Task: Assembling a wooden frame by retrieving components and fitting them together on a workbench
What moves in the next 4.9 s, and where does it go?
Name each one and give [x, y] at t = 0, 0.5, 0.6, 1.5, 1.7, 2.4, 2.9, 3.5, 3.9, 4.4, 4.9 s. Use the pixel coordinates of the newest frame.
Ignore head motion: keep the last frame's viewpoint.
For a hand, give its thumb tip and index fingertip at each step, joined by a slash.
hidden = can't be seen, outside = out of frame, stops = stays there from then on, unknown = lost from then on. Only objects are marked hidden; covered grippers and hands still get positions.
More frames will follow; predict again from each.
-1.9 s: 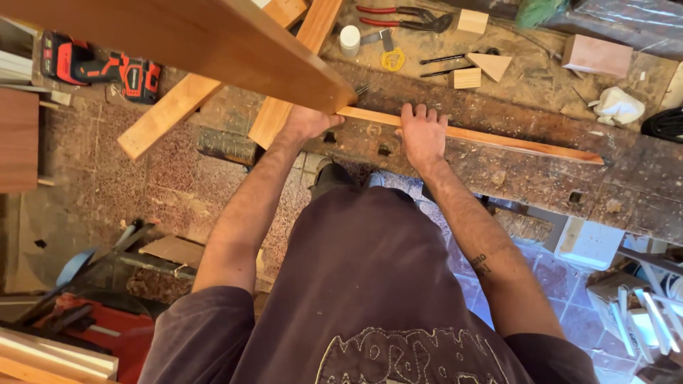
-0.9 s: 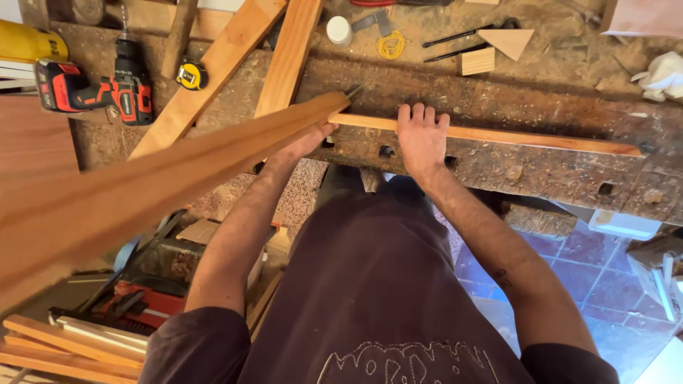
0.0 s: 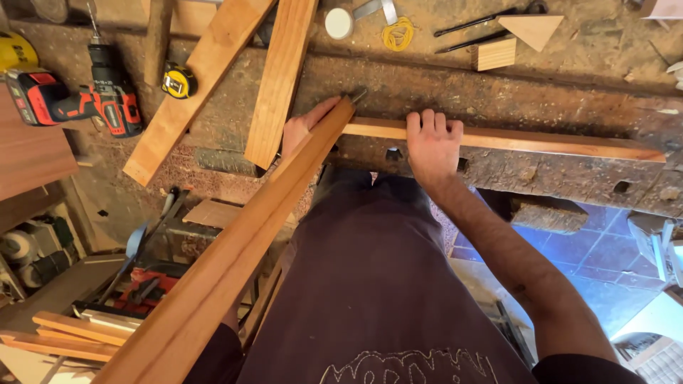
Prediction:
wide wooden frame board: [235, 245] [186, 234] [182, 210] [289, 99] [299, 90] [304, 39] [278, 53] [179, 101] [121, 112] [98, 98] [181, 141]
wide wooden frame board: [284, 64] [284, 64] [284, 64] [284, 64] [284, 64] [284, 64] [284, 64] [284, 64] [284, 64] [284, 64] outside
thin wooden crosspiece: [502, 140] [499, 150] [498, 153] [556, 178] [359, 138] [363, 124] [362, 139] [516, 158] [495, 155] [500, 165] [500, 165]
left hand: [339, 132]/[335, 98] [351, 140]/[344, 115] [348, 142]/[340, 126] [358, 137]/[342, 117] [346, 159]/[328, 130] [340, 148]/[333, 125] [350, 155]/[338, 140] [357, 158]/[342, 149] [354, 146]/[339, 136] [353, 144]/[339, 136] [354, 133]/[343, 128]
right hand: [422, 123]/[416, 126] [400, 147]/[399, 118] [386, 151]/[378, 109] [355, 161]/[348, 129] [353, 168]/[345, 132] [359, 158]/[356, 125] [354, 172]/[347, 136] [360, 159]/[354, 118] [356, 161]/[351, 121] [351, 92]/[361, 54] [299, 21]/[322, 12]

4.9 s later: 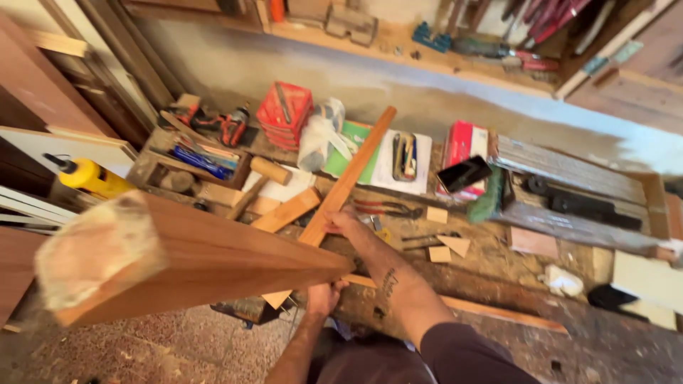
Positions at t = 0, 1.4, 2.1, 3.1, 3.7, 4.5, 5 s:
wide wooden frame board: [219, 261] [266, 191] [303, 257] [311, 264] [317, 265] [326, 267] [328, 267]
wide wooden frame board: [344, 187] [540, 208] outside outside outside outside outside
left hand: [348, 280]/[339, 279] [349, 284]/[338, 281] [351, 282]/[340, 270] [348, 282]/[334, 271] [353, 280]/[338, 266] [355, 279]/[335, 264] [355, 281]/[340, 272]
right hand: [323, 212]/[335, 213] [565, 210]/[628, 209] outside outside outside outside outside/[664, 377]

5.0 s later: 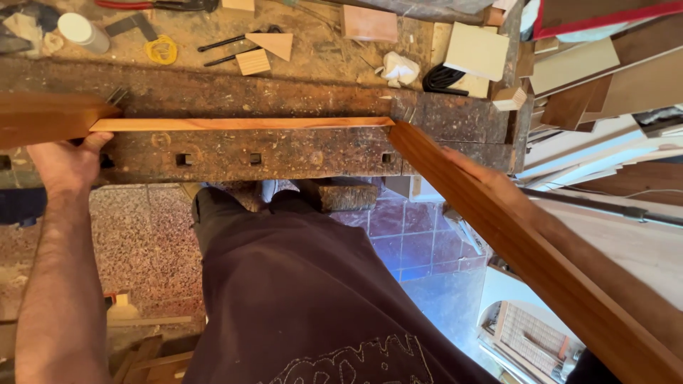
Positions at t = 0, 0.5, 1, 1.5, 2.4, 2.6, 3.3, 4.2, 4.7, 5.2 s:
wide wooden frame board: [45, 117] [41, 120] [32, 123] [24, 124] outside outside outside [11, 127] [38, 122] [55, 126]
wide wooden frame board: [523, 251] [526, 240] [534, 150] [543, 136] [546, 132] [541, 120] [540, 130] [525, 129] [482, 133] [398, 143]
thin wooden crosspiece: [245, 124] [245, 124] [245, 124] [245, 124] [243, 137] [242, 139] [246, 140] [246, 142] [243, 140] [251, 140]
left hand: [113, 129]/[79, 120] [109, 127]/[60, 117] [109, 131]/[65, 117] [109, 134]/[68, 123] [97, 138]/[69, 135] [99, 139]/[69, 133] [100, 138]/[70, 133] [90, 132]/[53, 124] [102, 136]/[62, 123] [93, 138]/[71, 126]
right hand: [456, 195]/[444, 152] [420, 175]/[435, 143] [421, 139]/[433, 117] [408, 140]/[416, 115] [376, 140]/[383, 132] [370, 144]/[382, 130] [367, 148]/[382, 139] [370, 149]/[389, 136] [373, 151]/[385, 135] [375, 150]/[379, 139]

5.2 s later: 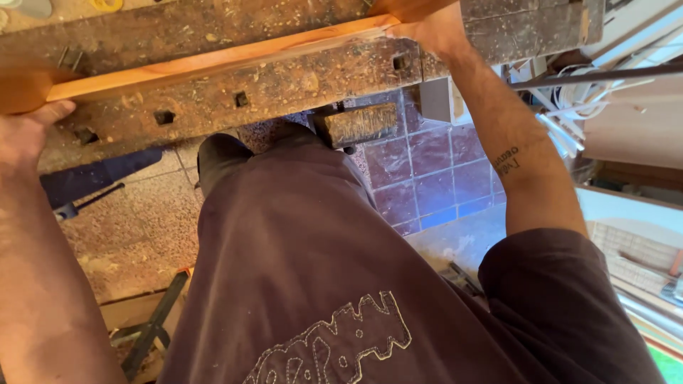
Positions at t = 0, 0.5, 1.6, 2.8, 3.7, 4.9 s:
wide wooden frame board: [23, 89] [16, 88] outside outside outside outside
wide wooden frame board: [416, 7] [413, 12] outside outside outside outside
left hand: [69, 96]/[43, 88] [73, 98]/[30, 98] [80, 105]/[37, 86] [68, 106]/[44, 95] [67, 107]/[32, 99] [54, 107]/[26, 102]
right hand: [387, 29]/[388, 10] [388, 29]/outside [387, 32]/outside [385, 28]/[401, 2] [383, 26]/[397, 1] [381, 28]/outside

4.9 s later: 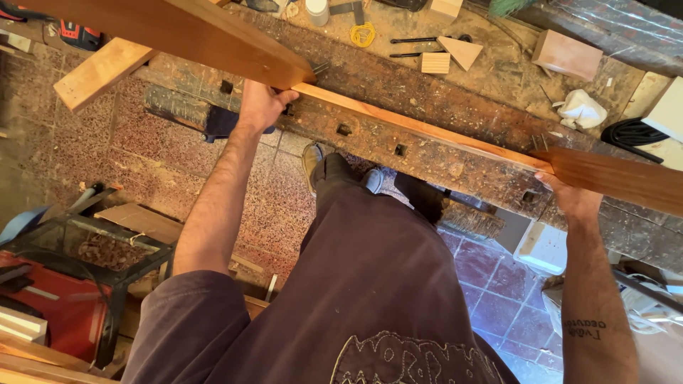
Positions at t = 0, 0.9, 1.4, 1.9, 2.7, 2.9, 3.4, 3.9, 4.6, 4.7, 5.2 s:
wide wooden frame board: [192, 32] [205, 32] [181, 33] [185, 34] [190, 42] [192, 44] [255, 68] [262, 70] [272, 75] stops
wide wooden frame board: [621, 179] [621, 180] [617, 177] [613, 177] [612, 176] [611, 174] outside [675, 195] [589, 186] [579, 185] [575, 180]
thin wooden crosspiece: [418, 127] [420, 128] [423, 128] [422, 128] [423, 129] [421, 128] [405, 125] [410, 126] [395, 117] [405, 125] [405, 130]
left hand: [300, 92]/[286, 79] [296, 91]/[283, 76] [297, 94]/[283, 81] [301, 95]/[288, 81] [302, 96]/[290, 86] [301, 96]/[288, 85] [299, 96]/[279, 80] [269, 78]/[270, 77] [286, 88]/[277, 90] [287, 89]/[276, 92] [284, 93]/[272, 93]

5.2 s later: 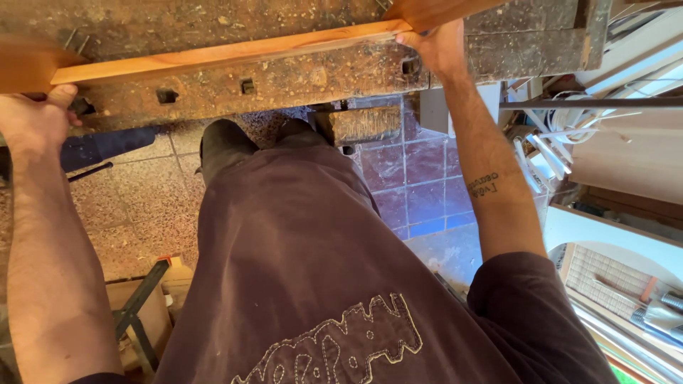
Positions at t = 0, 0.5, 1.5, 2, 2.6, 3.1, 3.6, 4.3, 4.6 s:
wide wooden frame board: [27, 64] [22, 59] [14, 64] outside outside [2, 58] [6, 50] outside outside
wide wooden frame board: [438, 11] outside outside outside outside outside outside outside outside
thin wooden crosspiece: [237, 51] [231, 48] [237, 46] [243, 44] [271, 30] [231, 53] [220, 46] [224, 57] [231, 55]
left hand: [75, 82]/[59, 89] [79, 84]/[43, 82] [66, 77]/[47, 81] [70, 79]/[36, 70] [81, 79]/[48, 63] [71, 83]/[56, 57] [70, 69]/[62, 77] [72, 88]/[52, 86] [77, 87]/[51, 83]
right hand: [393, 34]/[412, 14] [390, 30]/[395, 7] [398, 30]/outside [400, 31]/[417, 1] [425, 16]/[428, 12] [402, 43]/[414, 5] [393, 30]/[406, 13] [395, 42]/[408, 13] [398, 42]/[413, 17]

